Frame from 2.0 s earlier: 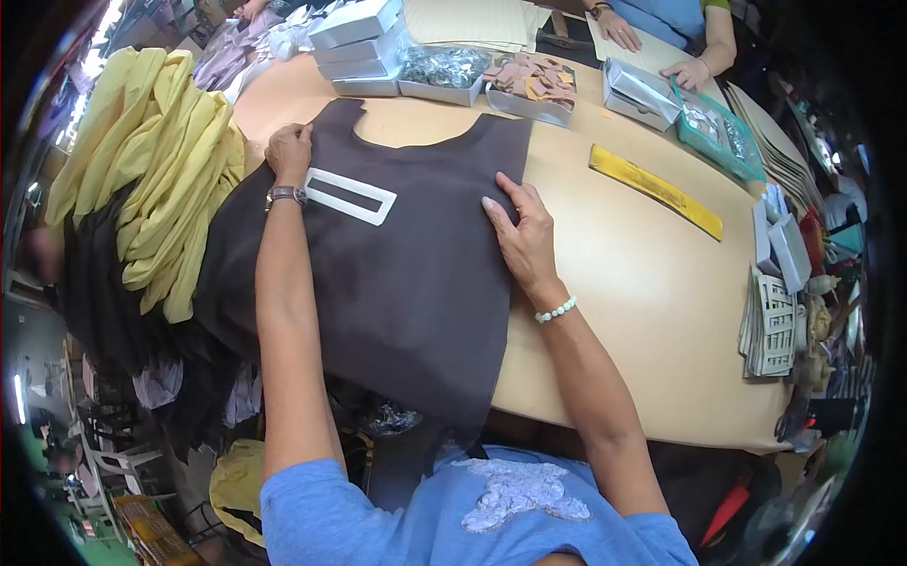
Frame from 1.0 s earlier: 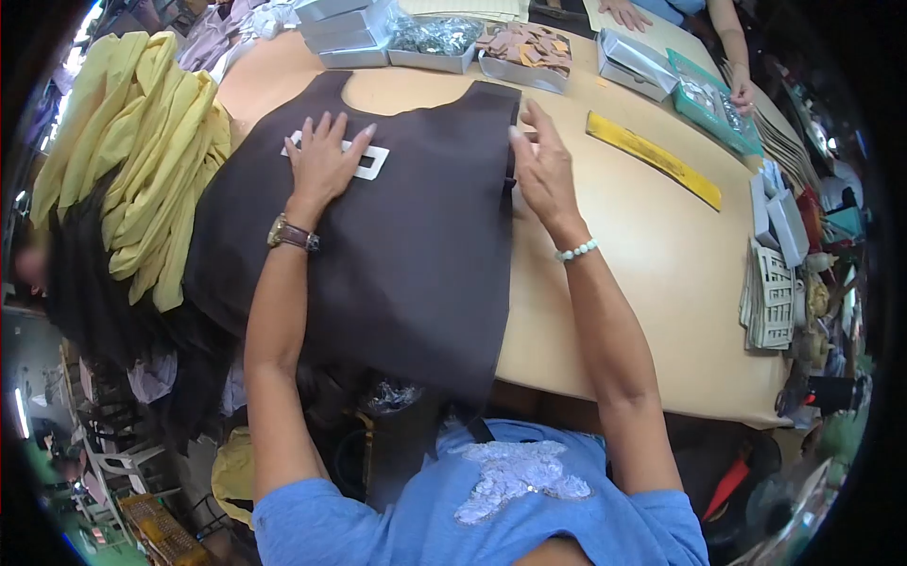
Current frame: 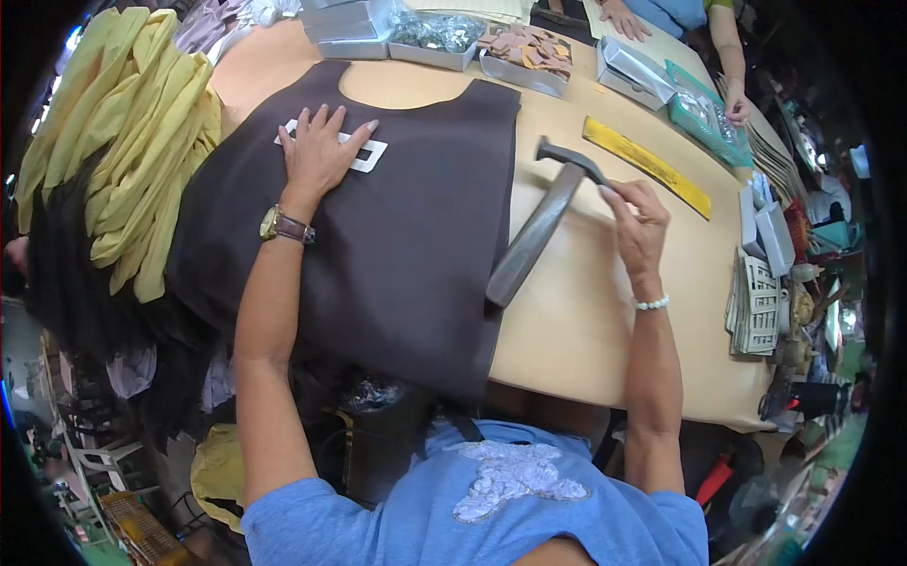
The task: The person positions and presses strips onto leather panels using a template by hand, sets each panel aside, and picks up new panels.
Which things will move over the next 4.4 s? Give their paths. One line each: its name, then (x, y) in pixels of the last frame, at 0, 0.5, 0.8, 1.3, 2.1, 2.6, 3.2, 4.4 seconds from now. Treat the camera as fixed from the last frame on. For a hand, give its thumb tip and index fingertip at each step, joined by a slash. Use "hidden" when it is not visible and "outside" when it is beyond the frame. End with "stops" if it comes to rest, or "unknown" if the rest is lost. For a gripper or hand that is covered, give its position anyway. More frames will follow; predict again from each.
hammer with wooden handle: (546, 219) (409, 219) (408, 209) stops
dark brown leather panel: hidden hidden hidden hidden (694, 476) (737, 346) (646, 323) (639, 357)
left hand: (372, 132)/(338, 109) (371, 134)/(337, 110) (363, 132)/(339, 110) (339, 131)/(340, 114) (313, 95)/(297, 64) (669, 367)/(668, 301) (518, 299)/(495, 243) (614, 403)/(616, 342)
right hand: (603, 192)/(603, 184) (491, 173)/(495, 162) (486, 242)/(520, 187) (700, 437)/(714, 443) (728, 485)/(721, 474) (811, 293)/(799, 245) (668, 357)/(702, 337) (666, 389)/(700, 365)

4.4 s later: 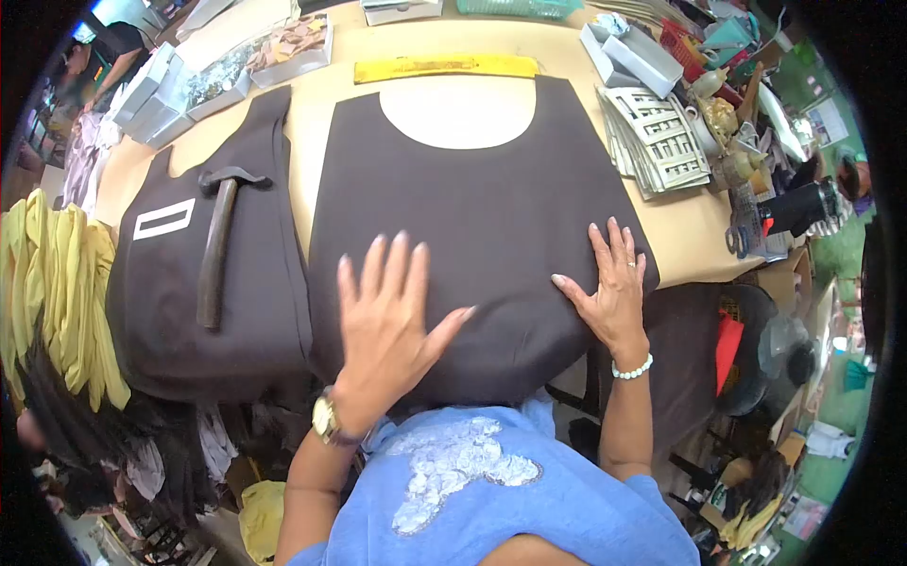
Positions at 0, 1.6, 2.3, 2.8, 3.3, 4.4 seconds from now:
dark brown leather panel: (468, 255) hidden (448, 255) (468, 255) stops
yellow template strip: (445, 67) hidden (597, 262) (544, 21) (465, 178) (475, 191)

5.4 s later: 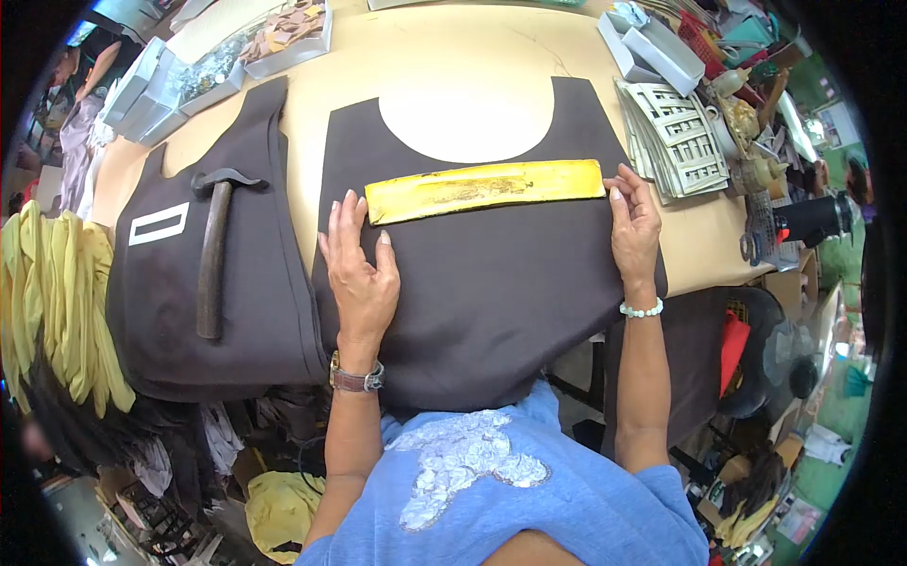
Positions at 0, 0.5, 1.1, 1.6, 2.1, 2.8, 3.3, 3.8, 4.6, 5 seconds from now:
left hand: (380, 238)/(350, 195) (377, 241)/(349, 197) (381, 241)/(351, 199) (380, 240)/(356, 200) (383, 241)/(375, 215) stops
right hand: (614, 190)/(618, 170) (621, 190)/(625, 170) (612, 191)/(625, 169) (599, 203)/(605, 182) (597, 204)/(597, 190) stops

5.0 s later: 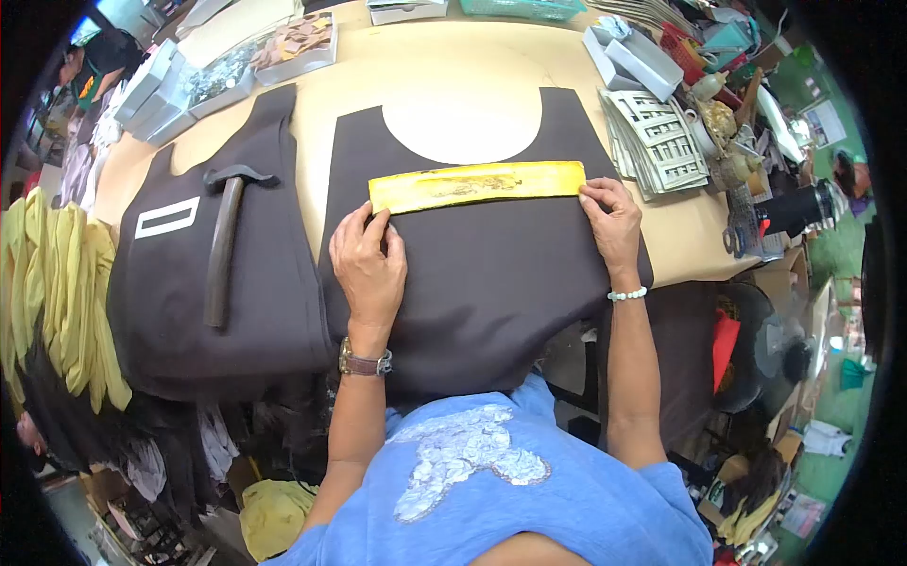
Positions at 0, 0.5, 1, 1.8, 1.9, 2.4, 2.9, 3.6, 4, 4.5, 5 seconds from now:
white slotted strip: hidden hidden hidden (724, 126) (718, 125) (491, 224) (492, 223) (488, 224) (487, 225) (486, 224) (483, 215)
left hand: (389, 230)/(383, 211) (398, 220)/(403, 198) (406, 201)/(423, 192) (418, 190)/(419, 193) (418, 189)/(418, 190) (412, 187)/(420, 182) (417, 220)/(420, 184) (417, 217)/(421, 182) (417, 220)/(422, 184) (418, 217)/(420, 185) (408, 245)/(432, 230)

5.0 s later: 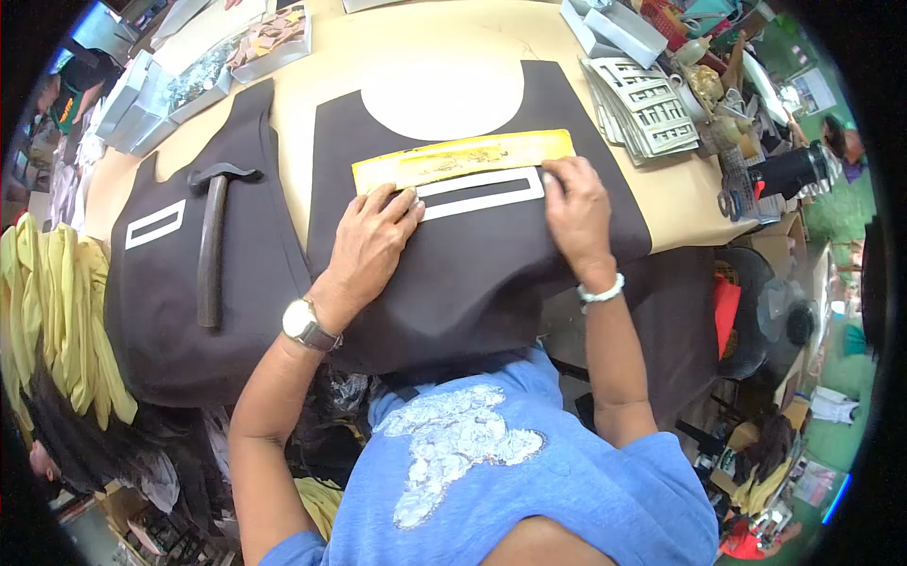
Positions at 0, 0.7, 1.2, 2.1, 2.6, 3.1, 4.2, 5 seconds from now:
dark brown leather panel: (471, 233) (471, 233) (471, 233) (471, 233) (471, 233) (476, 244) (184, 321) (207, 279)
yellow template strip: (463, 158) (463, 158) (463, 158) (462, 149) (433, 55) stops
white slotted strip: (476, 192) (476, 192) (476, 192) (476, 192) (476, 192) (466, 198) (122, 248) (170, 215)
left hand: (395, 225)/(419, 208) (383, 232)/(417, 206) (381, 236)/(417, 206) (374, 230)/(368, 191) (359, 214)/(325, 188) (343, 268)/(335, 235) (57, 298)/(44, 286) (126, 245)/(116, 240)
right hand: (543, 181)/(538, 170) (514, 202)/(508, 164) (541, 182)/(538, 150) (525, 176)/(525, 153) (488, 80)/(506, 54) (620, 163)/(623, 148) (198, 228)/(200, 169) (231, 155)/(254, 117)

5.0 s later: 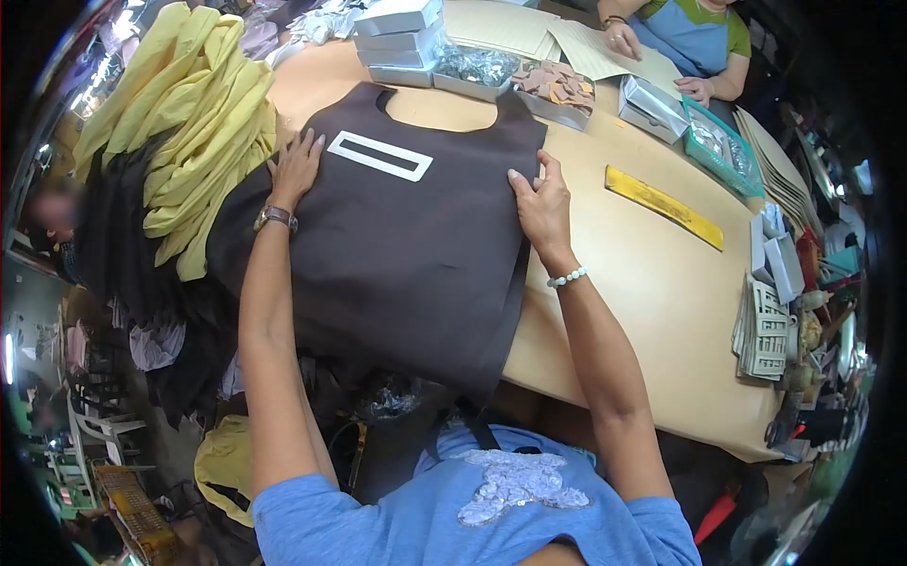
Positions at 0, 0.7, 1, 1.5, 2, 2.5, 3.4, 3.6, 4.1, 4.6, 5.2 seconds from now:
hammer with wooden handle: hidden hidden hidden hidden hidden hidden (590, 202) (527, 224) (446, 252) stops
dark brown leather panel: (380, 238) (392, 239) (385, 239) (387, 244) (398, 239) (395, 231) stops
left hand: (320, 142)/(308, 128) (273, 204)/(261, 188) (222, 286)/(209, 275) (425, 154)/(412, 127) (437, 160)/(419, 135) (443, 163)/(420, 136) (447, 173)/(419, 139) (444, 168)/(420, 138) (422, 154)/(429, 136) (429, 161)/(425, 142) (479, 126)/(467, 119)
right hand: (511, 174)/(539, 157) (519, 173)/(541, 159) (515, 174)/(538, 161) (525, 180)/(540, 166) (501, 208)/(515, 194) (523, 205)/(526, 201) (632, 193)/(637, 180) (571, 178)/(577, 154) (497, 178)/(507, 155) (570, 179)/(579, 157) (699, 484)/(706, 494)

